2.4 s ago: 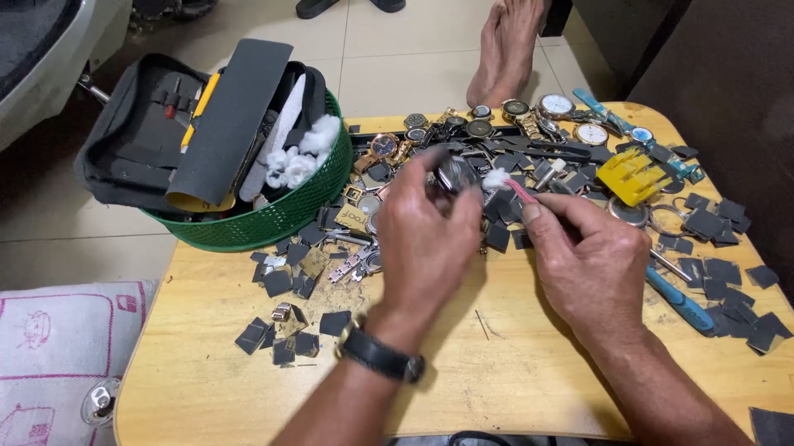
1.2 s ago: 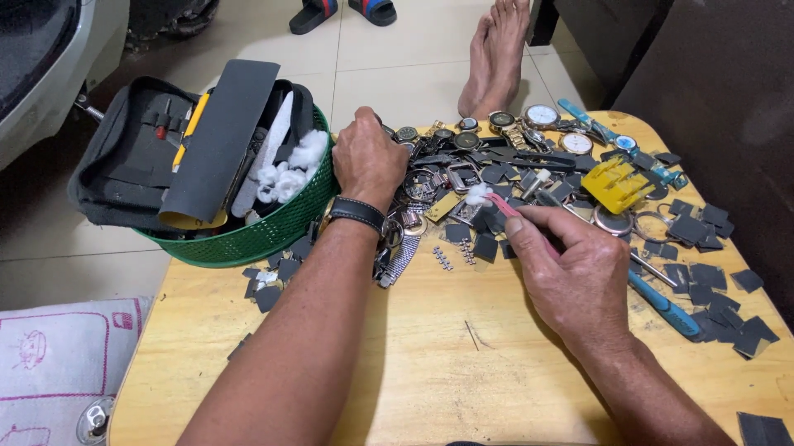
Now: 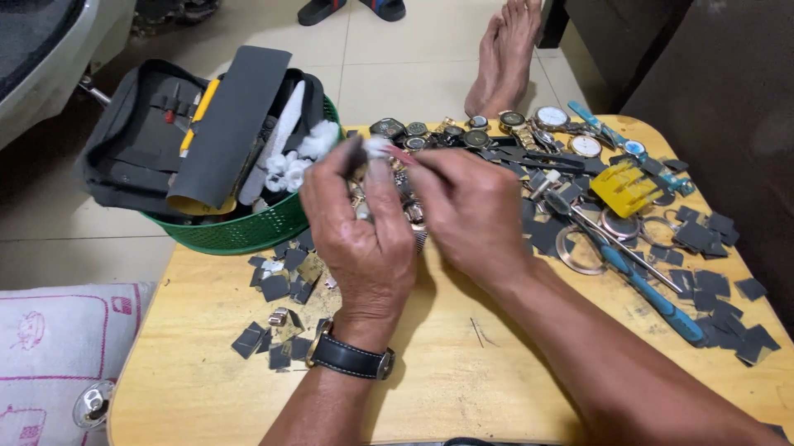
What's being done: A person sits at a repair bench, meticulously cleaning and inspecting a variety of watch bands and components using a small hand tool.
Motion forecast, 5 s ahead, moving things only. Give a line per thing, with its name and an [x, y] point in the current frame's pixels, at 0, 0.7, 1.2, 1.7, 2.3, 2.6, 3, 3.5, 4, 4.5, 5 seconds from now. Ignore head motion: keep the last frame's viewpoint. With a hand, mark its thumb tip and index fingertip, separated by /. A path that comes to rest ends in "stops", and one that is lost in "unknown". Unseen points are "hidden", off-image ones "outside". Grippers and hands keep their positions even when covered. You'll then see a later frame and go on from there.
pink tweezers: [407, 159] [452, 172] [546, 210] [570, 233] stops
rectangular silver watch case: hidden hidden hidden [390, 222] [407, 237] [388, 251] [432, 232] hidden hidden hidden [492, 252]
small dark sandpaper square: hidden hidden hidden hidden hidden hidden hidden hidden [528, 259] [536, 252] [507, 243]
left hand: [375, 167]/[361, 143] [349, 160]/[287, 131] [411, 237]/[394, 225] [389, 224]/[385, 227] [420, 234]/[422, 243] [369, 222]/[387, 241] [443, 238]/[455, 260] [440, 232]/[451, 263] [441, 232]/[452, 264] [431, 228]/[452, 260] [483, 258]/[483, 285]
right hand: [413, 167]/[405, 158] [465, 181]/[462, 171] [543, 217]/[554, 186] [476, 242]/[468, 228] [446, 237]/[438, 225] [462, 235]/[452, 225] [494, 228]/[508, 212] [505, 236]/[506, 200] [507, 263]/[520, 260] [495, 253]/[516, 254] [513, 226]/[514, 209]

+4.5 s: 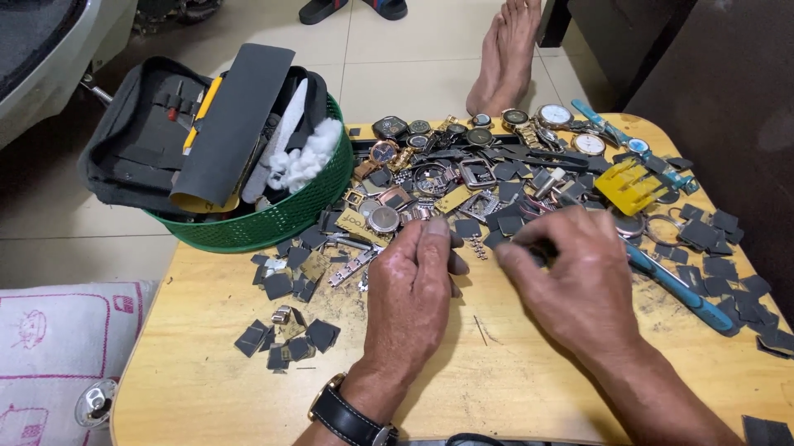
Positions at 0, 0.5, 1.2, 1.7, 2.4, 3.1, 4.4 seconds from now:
rectangular silver watch case: hidden [498, 248] [490, 240] [495, 242] [497, 240] [491, 229] [480, 206]
small dark sandpaper square: [541, 249] [512, 239] [496, 232] [508, 235] [502, 246] [500, 236] [496, 224]
left hand: [438, 223]/[457, 256] [489, 254]/[488, 281] [490, 249]/[480, 272] [486, 249]/[479, 272] [497, 250]/[495, 263] [492, 248]/[488, 269] [481, 240]/[497, 253]
right hand: [500, 250]/[521, 251] [518, 223]/[520, 206] [503, 235]/[490, 223] [522, 232]/[518, 225] [510, 239]/[508, 231] [508, 228]/[506, 221] [505, 210]/[503, 206]

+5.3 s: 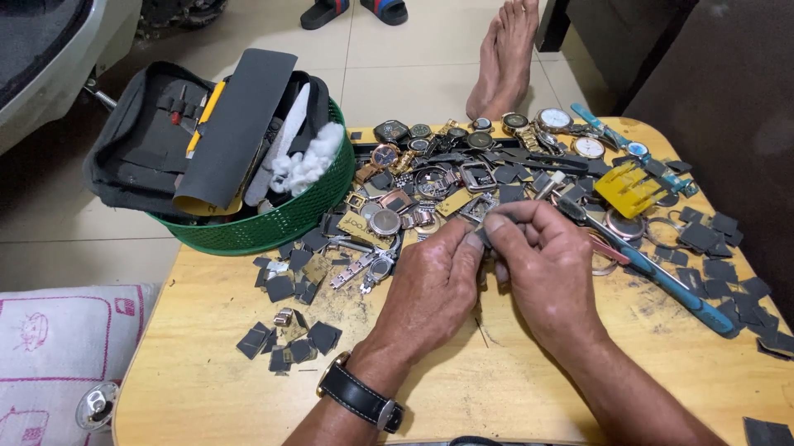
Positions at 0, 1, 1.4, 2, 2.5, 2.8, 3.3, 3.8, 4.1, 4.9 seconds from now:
small dark sandpaper square: [485, 235] [490, 228] [495, 229] [495, 220] [482, 227] [476, 234] [473, 234] [475, 231] [489, 224] [491, 213]
left hand: [469, 235]/[487, 255] [472, 237]/[493, 254] [473, 236]/[491, 257] [470, 233]/[491, 258] [460, 234]/[482, 255] [457, 227]/[482, 251] [449, 226]/[477, 249] [450, 226]/[477, 248] [462, 230]/[486, 241] [481, 237]/[478, 257]
right hand: [491, 220]/[490, 214] [493, 217]/[492, 212] [495, 212]/[494, 207] [500, 206]/[497, 199] [489, 210]/[487, 202] [486, 215]/[484, 208] [484, 218]/[481, 213] [495, 209]/[489, 206] [497, 207]/[494, 203] [491, 202]/[486, 199]

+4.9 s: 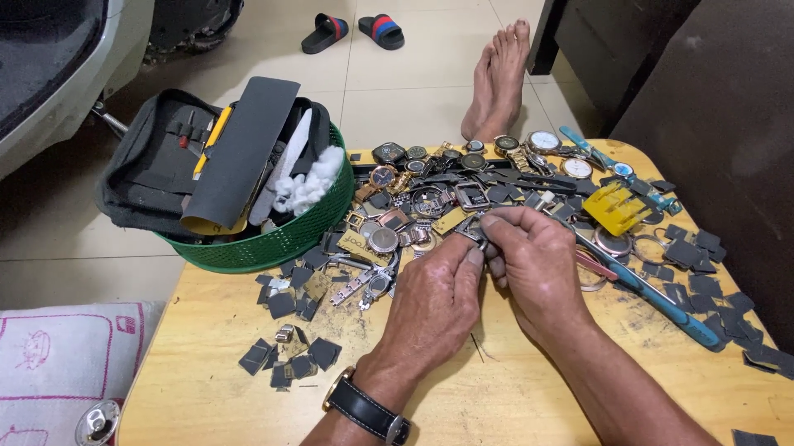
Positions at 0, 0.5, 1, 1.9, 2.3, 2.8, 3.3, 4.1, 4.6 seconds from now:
small dark sandpaper square: [484, 232] [475, 239] [479, 247] [484, 242] [477, 248] [478, 249] [480, 240] [483, 235] [489, 232]
right hand: [484, 221]/[479, 218] [480, 232]/[474, 227] [484, 233]/[480, 225] [483, 231]/[490, 212] [478, 245]/[476, 232] [483, 240]/[478, 231] [478, 224]/[477, 227] [485, 229]/[483, 228] [490, 222]/[486, 223]

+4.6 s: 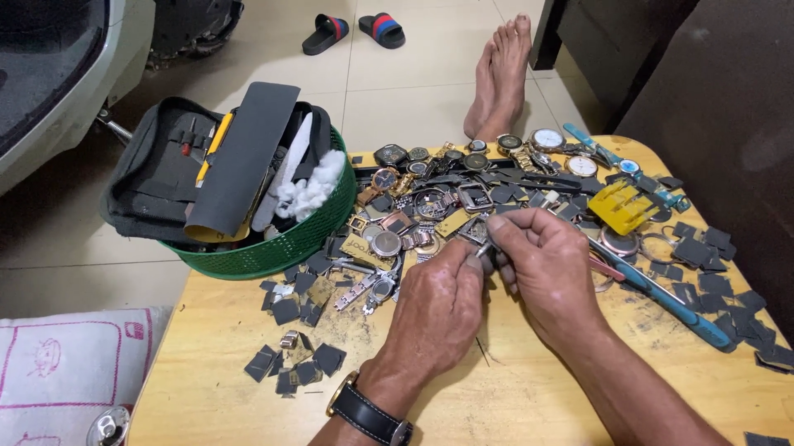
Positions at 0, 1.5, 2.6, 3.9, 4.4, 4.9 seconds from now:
small dark sandpaper square: [491, 235] [485, 249] [494, 244] [485, 250] stops
left hand: [472, 261]/[480, 279] [471, 264]/[489, 270] [474, 268]/[494, 270] [467, 262]/[485, 270] stops

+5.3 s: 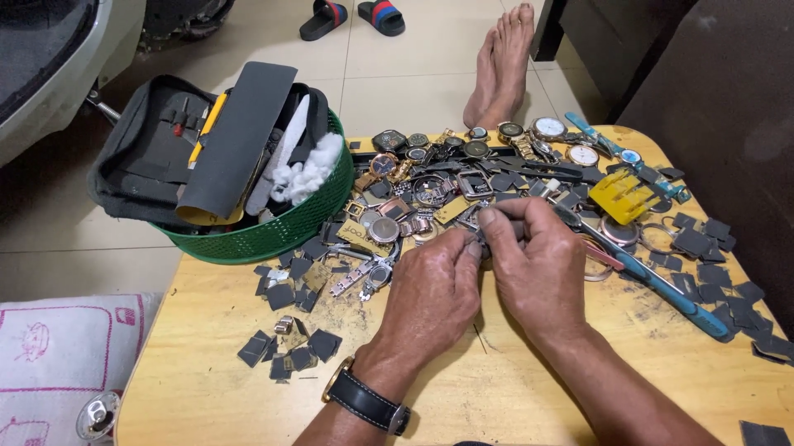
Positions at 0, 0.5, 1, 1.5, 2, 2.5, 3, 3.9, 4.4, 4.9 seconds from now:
small dark sandpaper square: [481, 229] [487, 227] [490, 219] [494, 223] [491, 227] [488, 225] [489, 229] [488, 212] [484, 224] [490, 227]
left hand: [464, 246]/[482, 256] [469, 247]/[487, 252] [472, 246]/[489, 252] [473, 244]/[492, 242] [468, 240]/[489, 250] [468, 243]/[491, 246] [475, 242]/[494, 237] [472, 237]/[493, 250] [469, 246]/[488, 262] [473, 244]/[490, 260]

